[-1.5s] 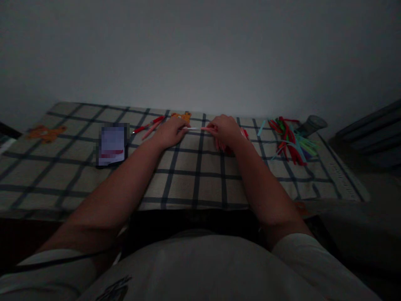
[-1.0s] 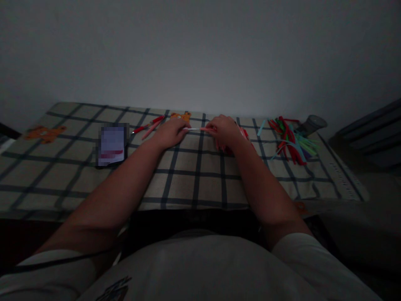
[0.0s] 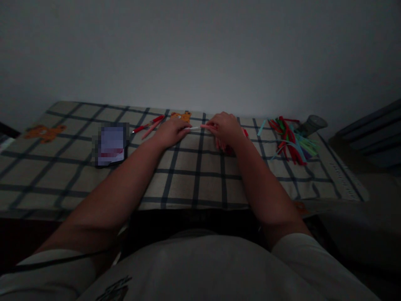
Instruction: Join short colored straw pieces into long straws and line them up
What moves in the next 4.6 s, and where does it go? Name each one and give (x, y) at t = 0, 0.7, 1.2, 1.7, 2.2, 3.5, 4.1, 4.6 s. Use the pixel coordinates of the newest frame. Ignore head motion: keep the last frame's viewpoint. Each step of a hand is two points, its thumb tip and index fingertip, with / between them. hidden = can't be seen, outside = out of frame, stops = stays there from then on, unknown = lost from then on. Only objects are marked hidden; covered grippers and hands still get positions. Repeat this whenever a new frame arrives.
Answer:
pink straw-like tube: (204, 127) (206, 128) (206, 127) (206, 128) (203, 129) (197, 132) stops
right hand: (202, 126)/(206, 127) (206, 126)/(209, 128) (207, 126)/(209, 128) (205, 126)/(209, 128) (203, 127)/(206, 129) (196, 132)/(200, 132) (197, 132)/(199, 132) (201, 130)/(203, 132)

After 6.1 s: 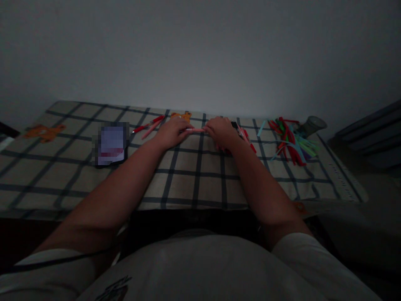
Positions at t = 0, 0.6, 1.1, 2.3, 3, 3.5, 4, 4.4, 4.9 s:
pink straw-like tube: (197, 130) (197, 131) (197, 129) (197, 131) (197, 130) (196, 130) (198, 128) (200, 122) (205, 119)
right hand: (204, 127)/(205, 132) (204, 127)/(205, 133) (202, 128)/(205, 133) (200, 130)/(204, 134) (200, 128)/(203, 132) (201, 128)/(202, 132) (201, 125)/(203, 130) (204, 119)/(204, 119) (198, 120)/(200, 126)

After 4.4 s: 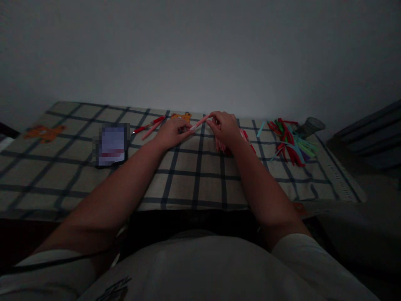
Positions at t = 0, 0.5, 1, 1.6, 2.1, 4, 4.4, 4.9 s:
pink straw-like tube: (200, 123) (205, 120) (227, 114) (226, 124) (223, 135) hidden hidden hidden
long red straw-like tube: (148, 125) (148, 125) (148, 125) (148, 125) (148, 125) (186, 117) (190, 118) (192, 128)
left hand: (196, 131)/(191, 131) (199, 136)/(196, 137) (196, 137)/(193, 139) stops
right hand: (204, 120)/(204, 120) (198, 121)/(200, 126) (225, 113)/(222, 115) (225, 123)/(224, 127) (224, 128)/(222, 126) (202, 124)/(206, 129) (204, 122)/(206, 127) (199, 125)/(202, 132)

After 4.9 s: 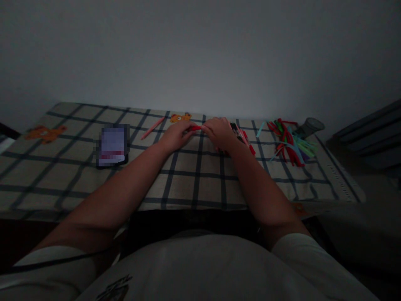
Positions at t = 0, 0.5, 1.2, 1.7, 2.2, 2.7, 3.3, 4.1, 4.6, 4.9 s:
left hand: (195, 134)/(198, 128) (195, 134)/(192, 132) (197, 135)/(191, 134) (196, 135)/(191, 135) (198, 137)/(191, 136) (195, 135)/(195, 134) (196, 135)/(195, 134) (196, 135)/(194, 137) (195, 135)/(195, 134) (194, 134)/(194, 131)
right hand: (199, 125)/(202, 133) (199, 125)/(203, 134) (199, 127)/(203, 137) (199, 129)/(201, 136) (199, 128)/(205, 136) (200, 132)/(202, 132) (201, 131)/(203, 134) (200, 132)/(202, 131) (207, 126)/(204, 127) (208, 124)/(205, 123)

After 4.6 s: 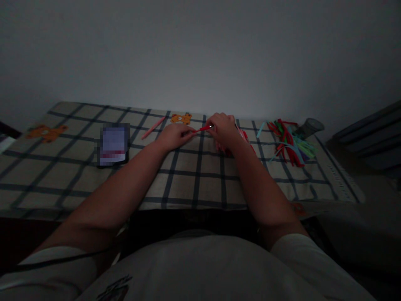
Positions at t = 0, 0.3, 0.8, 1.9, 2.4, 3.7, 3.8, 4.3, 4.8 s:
long red straw-like tube: (193, 132) (193, 130) (183, 129) hidden (186, 132) stops
short red tube piece: hidden hidden (212, 120) (205, 133) stops
right hand: (207, 127)/(205, 127) (209, 124)/(206, 123) (213, 119)/(211, 118) (209, 137)/(206, 139) (207, 135)/(206, 138) (207, 134)/(208, 136) (207, 134)/(208, 136) (206, 135)/(206, 136) (208, 130)/(208, 133)

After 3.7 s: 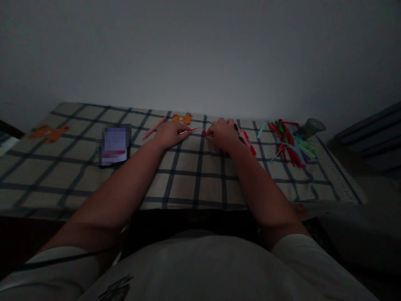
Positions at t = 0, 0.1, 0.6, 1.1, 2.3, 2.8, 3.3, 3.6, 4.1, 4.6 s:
left hand: (190, 132)/(190, 132) (189, 132)/(190, 132) (191, 133)/(191, 132) (191, 134)/(192, 134) (195, 150)/(195, 139) (194, 140)/(192, 138) (190, 134)/(190, 132) (189, 131)/(189, 132) (189, 125)/(190, 126) (189, 129)/(192, 129)
right hand: (207, 134)/(208, 136) (207, 135)/(208, 136) (207, 135)/(207, 136) (209, 130)/(208, 133) (202, 135)/(202, 137) (199, 137)/(199, 138) (196, 141)/(191, 136) (193, 139)/(192, 141) (213, 130)/(212, 134) (216, 126)/(213, 130)

